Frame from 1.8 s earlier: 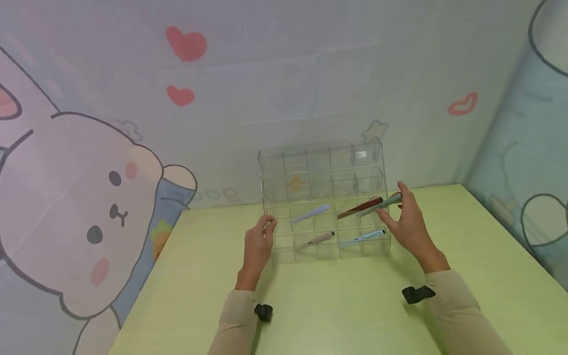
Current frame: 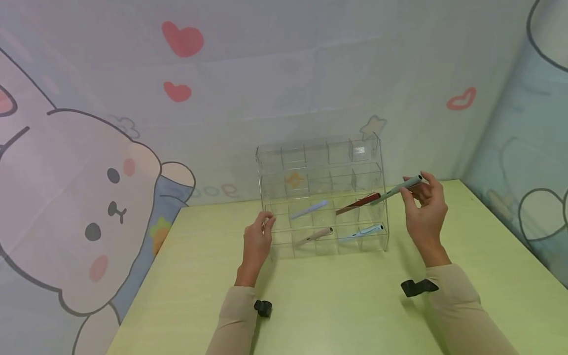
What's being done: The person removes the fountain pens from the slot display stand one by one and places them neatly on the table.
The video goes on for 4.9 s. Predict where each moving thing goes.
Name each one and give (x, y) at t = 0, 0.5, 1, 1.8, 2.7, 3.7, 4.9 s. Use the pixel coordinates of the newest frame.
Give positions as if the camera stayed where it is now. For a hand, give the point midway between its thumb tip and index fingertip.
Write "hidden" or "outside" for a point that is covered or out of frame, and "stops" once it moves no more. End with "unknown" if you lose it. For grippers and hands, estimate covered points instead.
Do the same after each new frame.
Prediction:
gray-green fountain pen: (398, 189) (410, 185) (409, 186) (376, 201) (353, 223) (339, 253) (327, 281)
right hand: (400, 179) (410, 177) (409, 175) (377, 186) (350, 200) (328, 225) (311, 252)

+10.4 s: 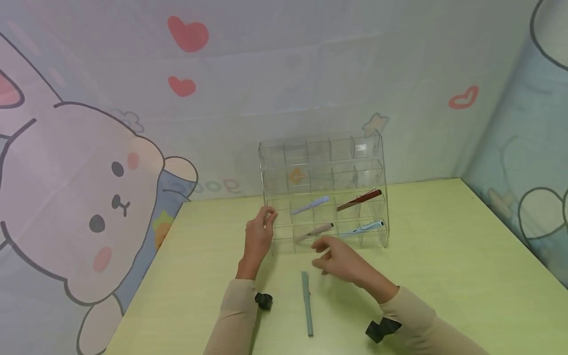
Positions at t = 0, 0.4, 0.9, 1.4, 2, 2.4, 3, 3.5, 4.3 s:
right hand: (309, 250) (323, 233) (337, 216) (356, 204) (373, 194) (373, 191) (365, 188) stops

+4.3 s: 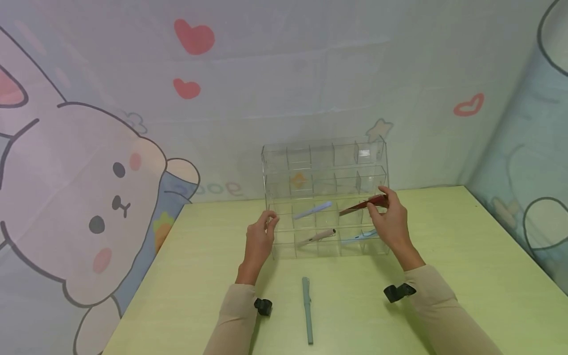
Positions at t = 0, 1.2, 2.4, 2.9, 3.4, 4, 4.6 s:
dark red fountain pen: (363, 205) (375, 195) (381, 198) (377, 203) (370, 207) (360, 215) (352, 223)
right hand: (366, 193) (379, 185) (385, 182) (377, 183) (368, 188) (356, 194) (346, 202)

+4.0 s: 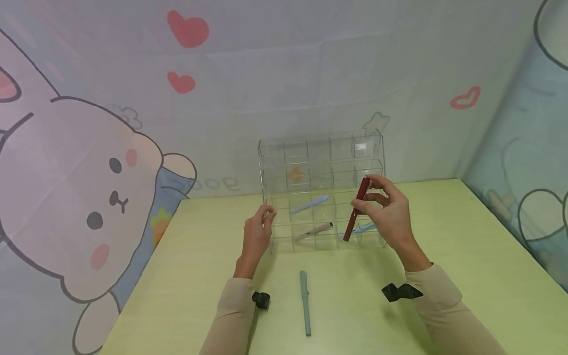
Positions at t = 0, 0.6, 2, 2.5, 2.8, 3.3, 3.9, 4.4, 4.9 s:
dark red fountain pen: (357, 209) (348, 217) (336, 239) (334, 249) (332, 259) (325, 271) (322, 278) (320, 287) (317, 298)
right hand: (352, 189) (343, 196) (329, 214) (325, 222) (320, 231) (313, 243) (313, 252) (312, 260) (308, 270)

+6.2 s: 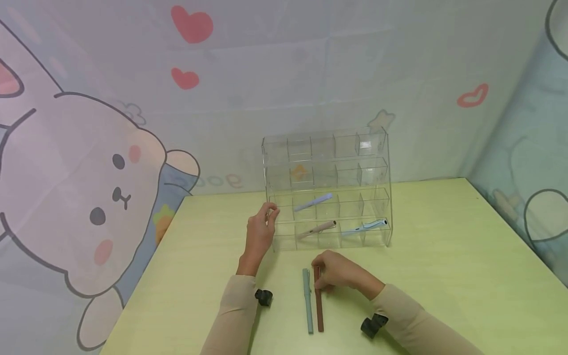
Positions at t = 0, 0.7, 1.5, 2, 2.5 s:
right hand: (310, 271) (310, 275) (310, 271) (312, 258) (319, 243)

